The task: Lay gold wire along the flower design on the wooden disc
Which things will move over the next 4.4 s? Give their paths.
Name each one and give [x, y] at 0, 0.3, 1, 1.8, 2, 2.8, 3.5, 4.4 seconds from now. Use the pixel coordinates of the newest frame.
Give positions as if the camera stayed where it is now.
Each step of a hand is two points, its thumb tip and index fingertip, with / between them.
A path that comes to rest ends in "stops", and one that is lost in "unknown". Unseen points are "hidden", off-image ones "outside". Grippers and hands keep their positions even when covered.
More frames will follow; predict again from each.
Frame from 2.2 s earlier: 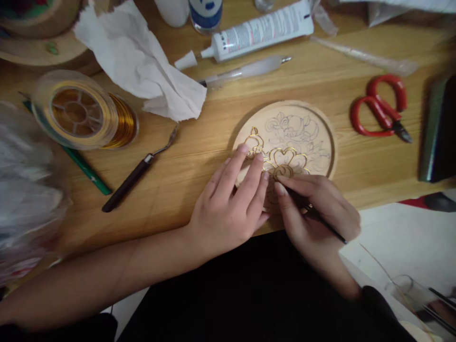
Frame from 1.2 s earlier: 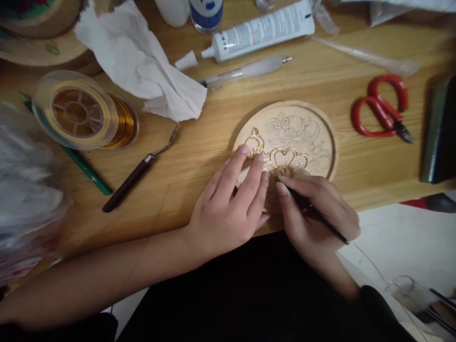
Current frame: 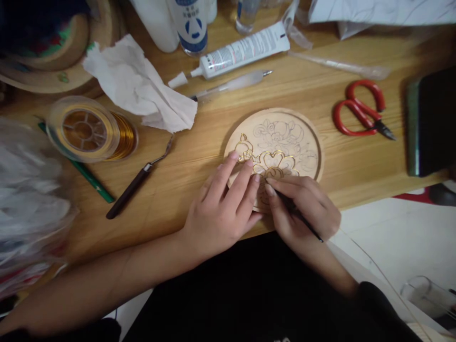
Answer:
black tweezers: [295, 211] [295, 210] [293, 210] [312, 185] [311, 172] [302, 168] [304, 168] [298, 180]
strand of gold wire: [365, 253] [365, 251] [364, 247] [390, 234] [395, 204] [374, 176] [367, 171] [368, 196]
left hand: [265, 211]/[257, 177] [264, 213]/[258, 177] [268, 212]/[263, 172] [270, 206]/[258, 169] [273, 198]/[253, 163] [284, 192]/[251, 158] [281, 191]/[251, 158] [273, 189]/[250, 159]
right hand: [268, 193]/[267, 187] [268, 192]/[267, 186] [270, 192]/[268, 186] [282, 180]/[284, 175] [280, 171]/[280, 170] [271, 171]/[264, 165] [269, 169]/[261, 168] [266, 174]/[259, 173]

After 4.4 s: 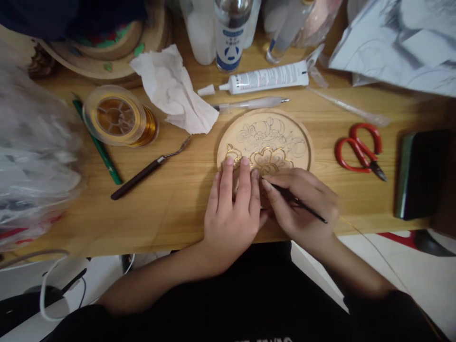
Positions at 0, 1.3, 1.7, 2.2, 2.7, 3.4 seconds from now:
black tweezers: [294, 199] [354, 116] [322, 137] stops
red-handled scissors: [362, 152] [362, 152] [362, 152] [340, 145] [353, 138] outside
strand of gold wire: [353, 226] hidden hidden [360, 194] [350, 187] [340, 188]
left hand: [270, 203]/[255, 172] [267, 191]/[252, 166] stops
right hand: [267, 188]/[262, 186] [345, 115]/[335, 104] [338, 122]/[310, 125] [357, 152]/[355, 151] [370, 151]/[368, 143] unknown

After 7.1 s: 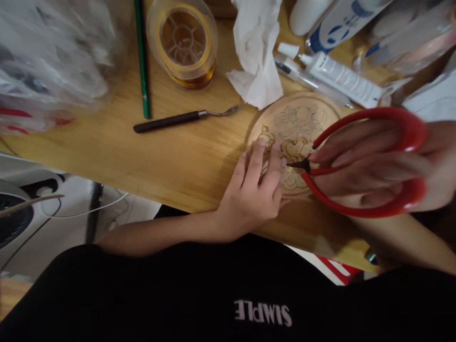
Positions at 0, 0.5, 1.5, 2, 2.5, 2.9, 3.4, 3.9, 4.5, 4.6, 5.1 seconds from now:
black tweezers: [358, 170] [358, 170] [358, 170] outside [392, 190] [383, 181] outside [384, 200] [337, 186] [337, 184] [333, 183]
red-handled scissors: [356, 163] outside [376, 166] [392, 174] stops
left hand: [292, 196]/[284, 164] [285, 195]/[281, 159] [278, 194]/[284, 161] [281, 197]/[287, 161] [276, 197]/[288, 163] [281, 198]/[304, 156] [264, 172]/[281, 167] [260, 178]/[281, 167] stops

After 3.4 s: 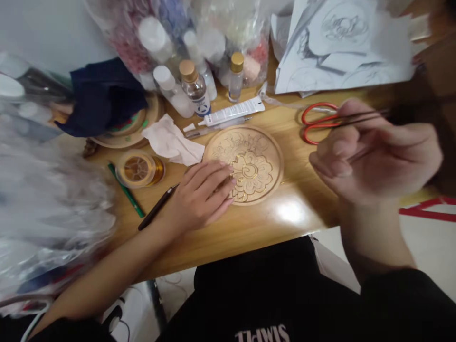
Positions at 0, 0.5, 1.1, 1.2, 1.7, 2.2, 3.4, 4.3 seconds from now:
black tweezers: [353, 119] [296, 165] [277, 171] stops
right hand: [382, 138]/[349, 121] [273, 164]/[258, 161] [256, 181]/[248, 178] [255, 181]/[248, 179] [254, 181]/[247, 178] [254, 181]/[246, 178] [254, 181]/[249, 178] [255, 181]/[250, 178]

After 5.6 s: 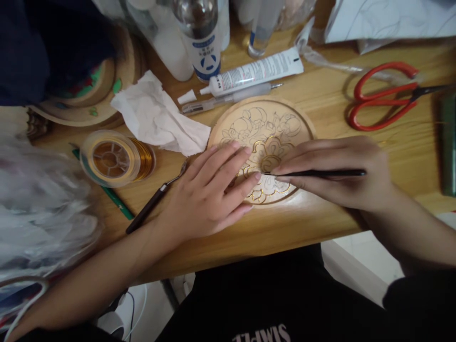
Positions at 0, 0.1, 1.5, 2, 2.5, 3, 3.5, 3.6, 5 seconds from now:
black tweezers: [315, 173] [315, 173] [315, 173] [316, 174] [315, 173] [315, 172] [326, 171] [326, 171] [315, 176]
left hand: [247, 202]/[257, 178] [247, 202]/[256, 178] [254, 211]/[256, 177] [253, 210]/[255, 178] [253, 206]/[255, 177] [250, 206]/[257, 178] stops
right hand: [284, 185]/[278, 181] [284, 184]/[277, 182] [282, 186]/[279, 184] [282, 184]/[277, 184] [281, 186]/[279, 186] [284, 184]/[280, 181] [289, 184]/[287, 182] [290, 183]/[288, 182] [282, 184]/[277, 182]

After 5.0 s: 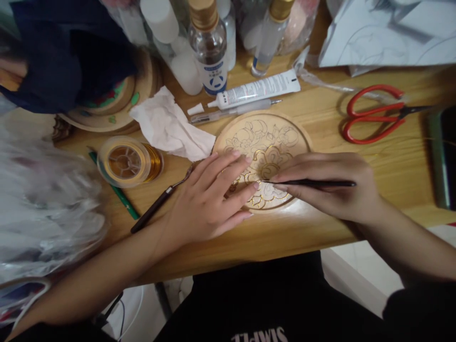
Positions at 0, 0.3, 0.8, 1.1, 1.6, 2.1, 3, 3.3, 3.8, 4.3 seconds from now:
black tweezers: [309, 183] [308, 184] [309, 182] [310, 182] [308, 182] [309, 183] [304, 196] [305, 196] [306, 192] [318, 184]

